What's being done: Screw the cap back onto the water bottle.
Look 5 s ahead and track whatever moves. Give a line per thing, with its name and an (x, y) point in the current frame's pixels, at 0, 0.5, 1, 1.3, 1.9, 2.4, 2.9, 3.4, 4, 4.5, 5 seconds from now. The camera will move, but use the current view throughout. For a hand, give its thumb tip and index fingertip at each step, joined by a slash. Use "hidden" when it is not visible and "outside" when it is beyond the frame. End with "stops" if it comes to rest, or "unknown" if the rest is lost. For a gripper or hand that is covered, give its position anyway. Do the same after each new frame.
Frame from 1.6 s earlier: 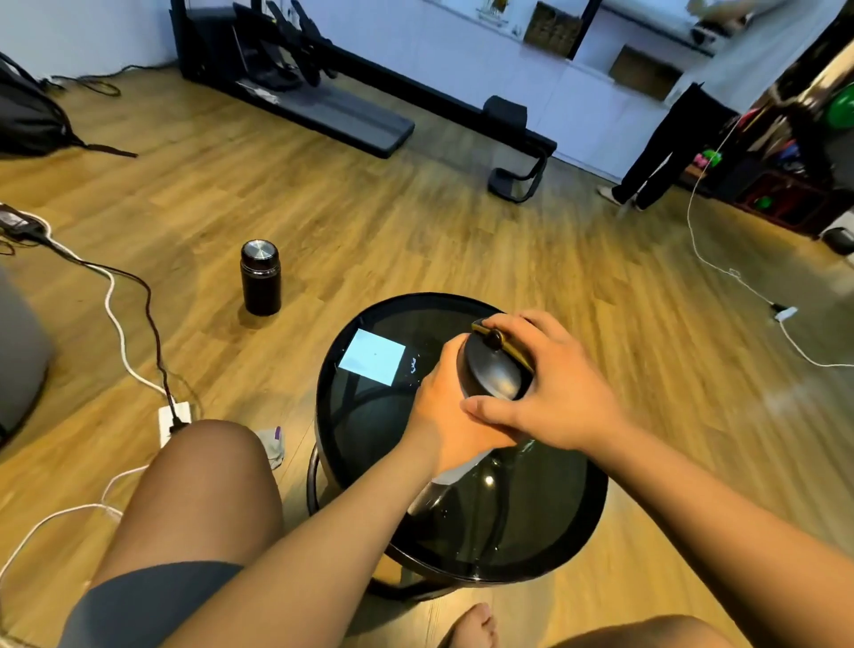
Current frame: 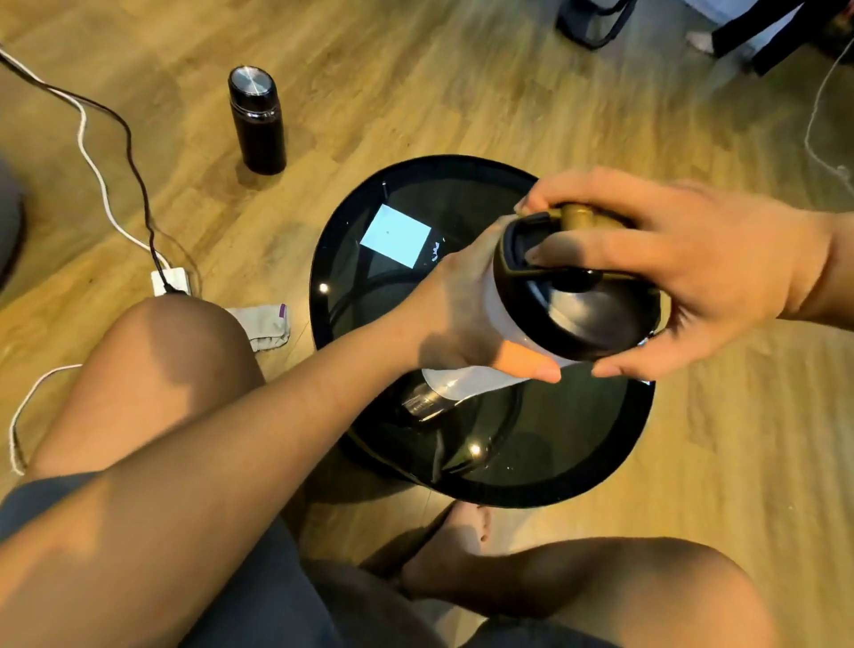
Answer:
black bottle cap with gold top and loop: (578, 283) (566, 264) (574, 281) (583, 276) (586, 287) (576, 287) (575, 282) (575, 279) (572, 282) (577, 289) (571, 280)
right hand: (569, 347)/(520, 244) (514, 326)/(542, 210) (595, 175)/(610, 243) (552, 310)/(573, 236) (588, 188)/(617, 135) (527, 275)/(554, 194) (517, 271)/(546, 177) (518, 281)/(559, 171) (496, 273)/(537, 188) (512, 240)/(519, 206) (512, 314)/(517, 216)

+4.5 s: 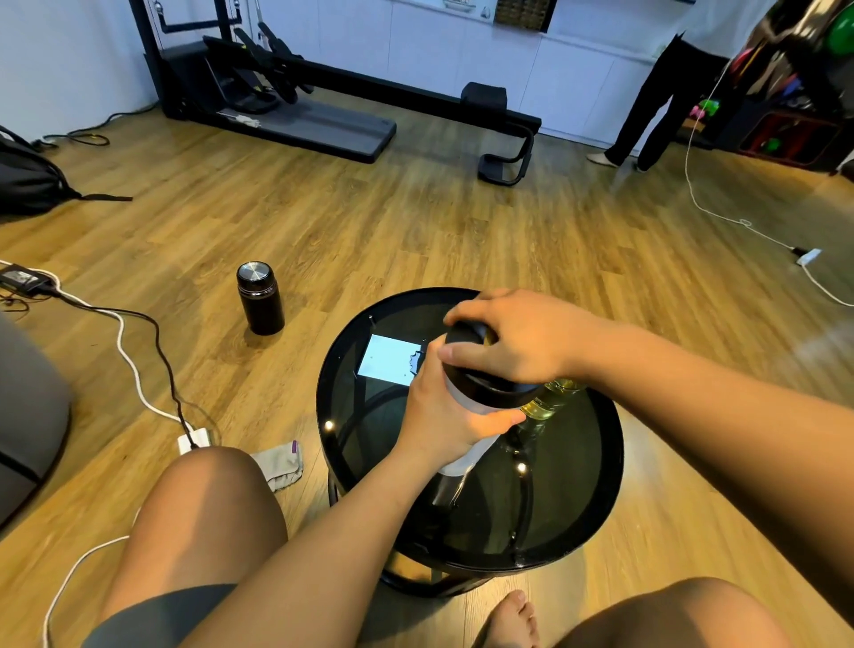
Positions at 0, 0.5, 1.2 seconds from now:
left hand: (519, 416)/(472, 341) (523, 415)/(465, 341) (517, 415)/(453, 339)
right hand: (433, 343)/(444, 320) (448, 388)/(442, 327) (437, 345)/(464, 317)

